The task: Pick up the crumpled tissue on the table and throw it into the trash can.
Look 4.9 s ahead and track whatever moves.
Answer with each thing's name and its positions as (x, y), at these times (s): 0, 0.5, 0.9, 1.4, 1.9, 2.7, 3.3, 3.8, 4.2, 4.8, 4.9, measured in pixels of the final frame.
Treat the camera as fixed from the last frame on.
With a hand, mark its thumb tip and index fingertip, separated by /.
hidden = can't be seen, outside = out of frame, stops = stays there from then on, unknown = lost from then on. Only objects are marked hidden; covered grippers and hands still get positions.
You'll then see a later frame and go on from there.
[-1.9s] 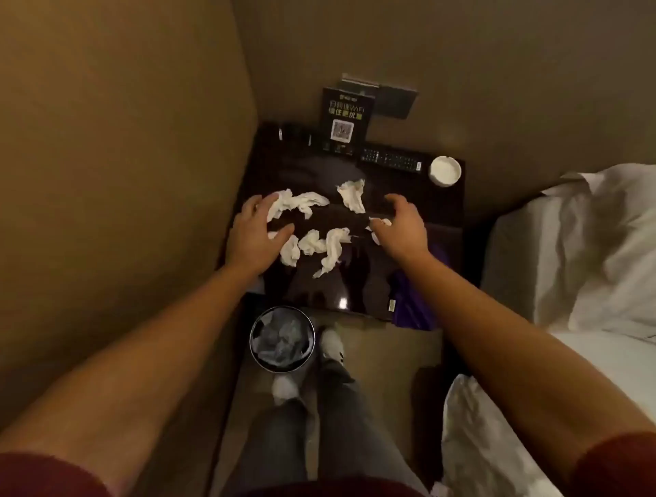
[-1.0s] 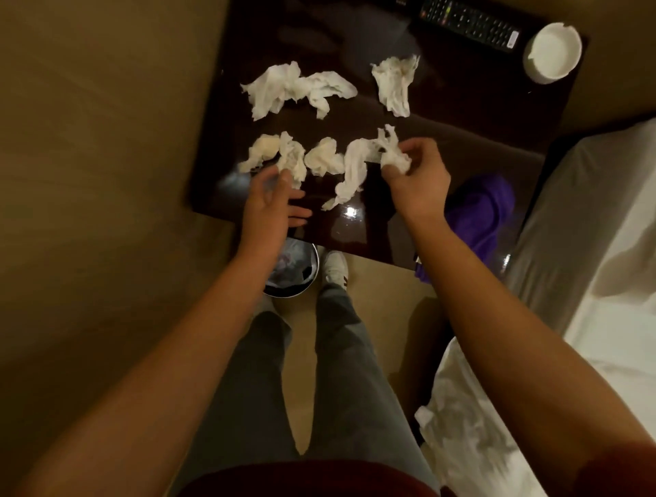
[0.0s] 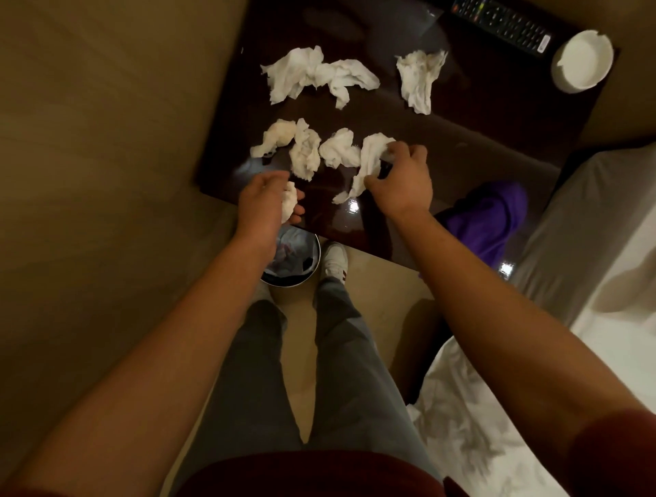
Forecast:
crumpled white tissue: (370, 161) (309, 182) hidden hidden hidden hidden hidden hidden hidden hidden hidden
crumpled white tissue: (304, 151) (304, 151) (304, 151) (304, 151) (304, 151) (285, 180) hidden hidden hidden hidden hidden
crumpled yellowish tissue: (275, 136) (275, 136) (275, 136) (275, 136) (275, 136) (275, 136) (276, 134) (257, 169) (253, 183) hidden hidden
crumpled white tissue: (293, 73) (293, 73) (293, 73) (293, 73) (293, 73) (293, 73) (293, 73) (293, 73) (293, 73) (252, 169) hidden
wad of crumpled tissues: hidden hidden (253, 201) (260, 207) (260, 203) (254, 214) (248, 193) (253, 186) (243, 192) (251, 182) (256, 186)
left hand: (282, 184)/(290, 177) (291, 151)/(302, 148) (241, 169)/(259, 173) (250, 175)/(266, 175) (265, 171)/(271, 177) (250, 188)/(259, 184) (233, 163)/(245, 165) (246, 150)/(250, 150) (240, 168)/(243, 163) (242, 134)/(257, 141) (255, 147)/(256, 142)
right hand: (368, 180)/(389, 150) (324, 187)/(327, 182) (305, 167)/(312, 144) (348, 158)/(352, 150) (265, 204)/(267, 199) (293, 190)/(290, 185) (272, 144)/(281, 106) (253, 179)/(251, 158) (278, 80)/(279, 30) (252, 157)/(257, 152) (251, 166)/(253, 160)

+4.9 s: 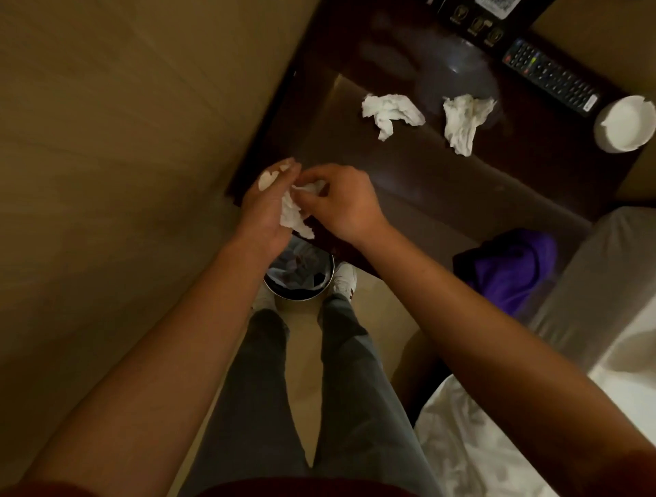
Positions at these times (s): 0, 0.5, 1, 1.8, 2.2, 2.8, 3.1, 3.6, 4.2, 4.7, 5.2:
crumpled white tissue: (393, 112) (380, 122) (337, 197) hidden hidden hidden hidden hidden hidden hidden hidden
crumpled white tissue: (466, 121) (466, 121) (466, 121) (406, 164) (373, 203) hidden hidden hidden hidden hidden hidden
wad of crumpled tissues: (292, 207) (310, 209) (322, 203) (342, 195) (352, 203) (289, 283) (290, 302) (297, 266) stops
left hand: (298, 170)/(298, 165) (316, 188)/(312, 179) (326, 181)/(325, 180) (344, 174)/(338, 162) (371, 181)/(365, 176) (291, 254)/(290, 249) (294, 285)/(292, 284) (296, 262)/(278, 249) (289, 275)/(293, 273) (345, 293)/(356, 285) (380, 251)/(388, 242)
right hand: (293, 190)/(295, 183) (381, 134)/(384, 110) (354, 183)/(352, 172) (411, 174)/(409, 166) (369, 203)/(380, 191) (286, 280)/(289, 264) (284, 302)/(287, 296) (293, 272)/(308, 271) (307, 290)/(305, 288) (374, 321)/(372, 310) (470, 317)/(501, 300)

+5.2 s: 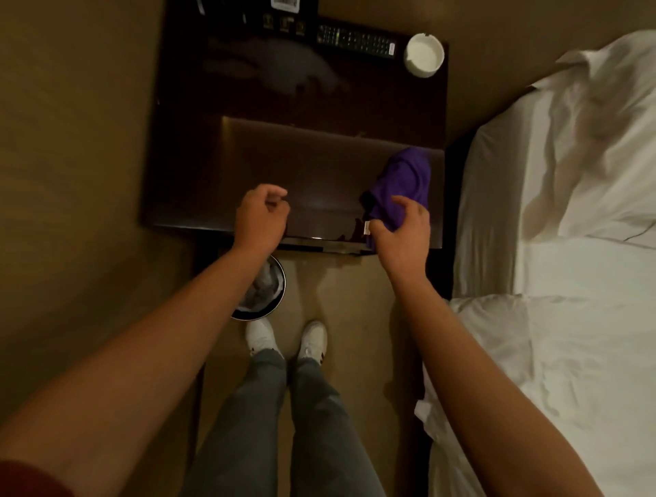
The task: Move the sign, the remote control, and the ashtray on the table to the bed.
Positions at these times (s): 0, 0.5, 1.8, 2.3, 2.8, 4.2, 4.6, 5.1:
black WiFi QR code sign: (285, 12) (285, 12) (285, 12) outside outside (567, 292) (612, 416) (597, 470)
small acrylic card stand: (222, 10) (222, 10) outside (240, 1) outside (540, 282) (598, 388) (596, 424)
left hand: (281, 202)/(285, 193) (242, 182)/(243, 172) (229, 3)/outside (233, 1)/outside outside (548, 291)/(558, 277) (607, 398)/(610, 386) (602, 430)/(604, 423)
right hand: (375, 222)/(393, 200) (368, 200)/(397, 179) (309, 1)/outside outside outside (604, 339)/(592, 331) (646, 471)/(636, 463) outside

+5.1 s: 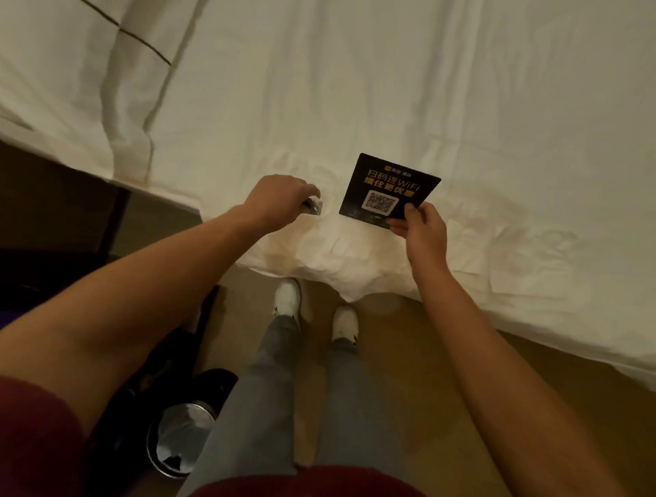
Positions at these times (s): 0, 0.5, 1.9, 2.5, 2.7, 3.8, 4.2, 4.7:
black WiFi QR code sign: (386, 192) (376, 206) (374, 198) stops
left hand: (314, 204)/(318, 192) (314, 205)/(320, 195) (257, 211)/(248, 195) outside outside outside outside outside
right hand: (411, 206)/(404, 208) (402, 219)/(395, 213) (302, 207)/(297, 179) (28, 324)/(7, 295) outside outside outside outside

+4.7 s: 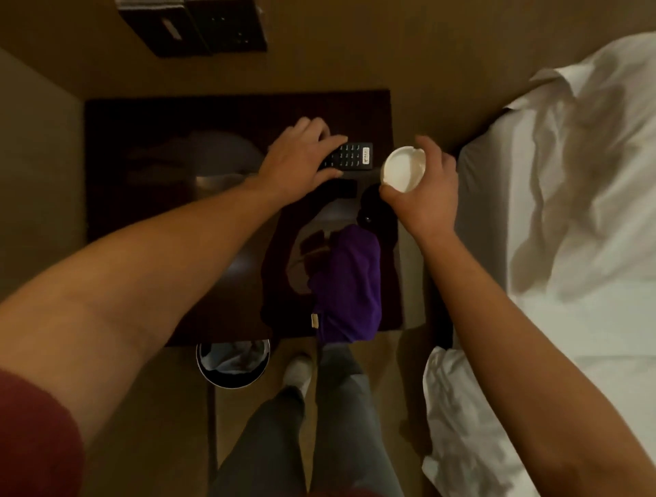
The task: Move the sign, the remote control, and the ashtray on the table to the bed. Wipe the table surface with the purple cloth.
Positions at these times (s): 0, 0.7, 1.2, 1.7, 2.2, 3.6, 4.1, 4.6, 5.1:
black remote control: (340, 156) (438, 349) outside outside outside outside outside outside hidden
white round ashtray: (405, 169) (508, 403) outside outside outside outside outside hidden hidden
left hand: (337, 173)/(339, 135) (427, 365)/(441, 325) outside outside outside outside outside (347, 361)/(347, 319) (248, 301)/(235, 271)
right hand: (380, 188)/(415, 144) (475, 410)/(539, 383) outside outside outside outside outside (404, 410)/(447, 380) (325, 314)/(359, 271)

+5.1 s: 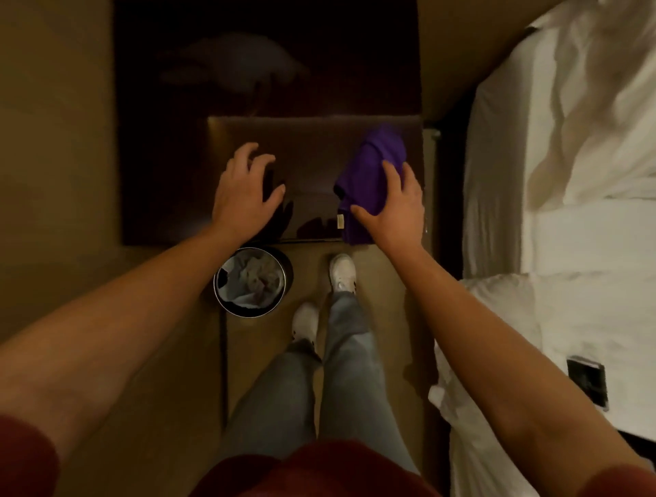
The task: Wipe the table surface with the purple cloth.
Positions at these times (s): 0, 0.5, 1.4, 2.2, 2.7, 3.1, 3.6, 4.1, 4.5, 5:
purple cloth: (371, 182) (370, 111) (253, 25) (186, 35) (214, 65) (142, 85) (173, 32) (190, 162) (355, 122) (200, 149)
left hand: (281, 188)/(269, 159) (256, 141)/(238, 125) (203, 149)/(171, 132) (194, 148)/(163, 137) (175, 181)/(142, 176) (178, 178)/(147, 176) (174, 174)/(145, 176) (155, 171)/(126, 178) (169, 173)/(140, 173) (100, 188)/(106, 185)
right hand: (354, 206)/(388, 163) (364, 109)/(371, 66) (221, 35)/(227, 5) (171, 57)/(160, 23) (216, 94)/(195, 58) (154, 121)/(123, 91) (168, 59)/(149, 20) (188, 192)/(166, 161) (332, 145)/(349, 110) (179, 175)/(174, 135)

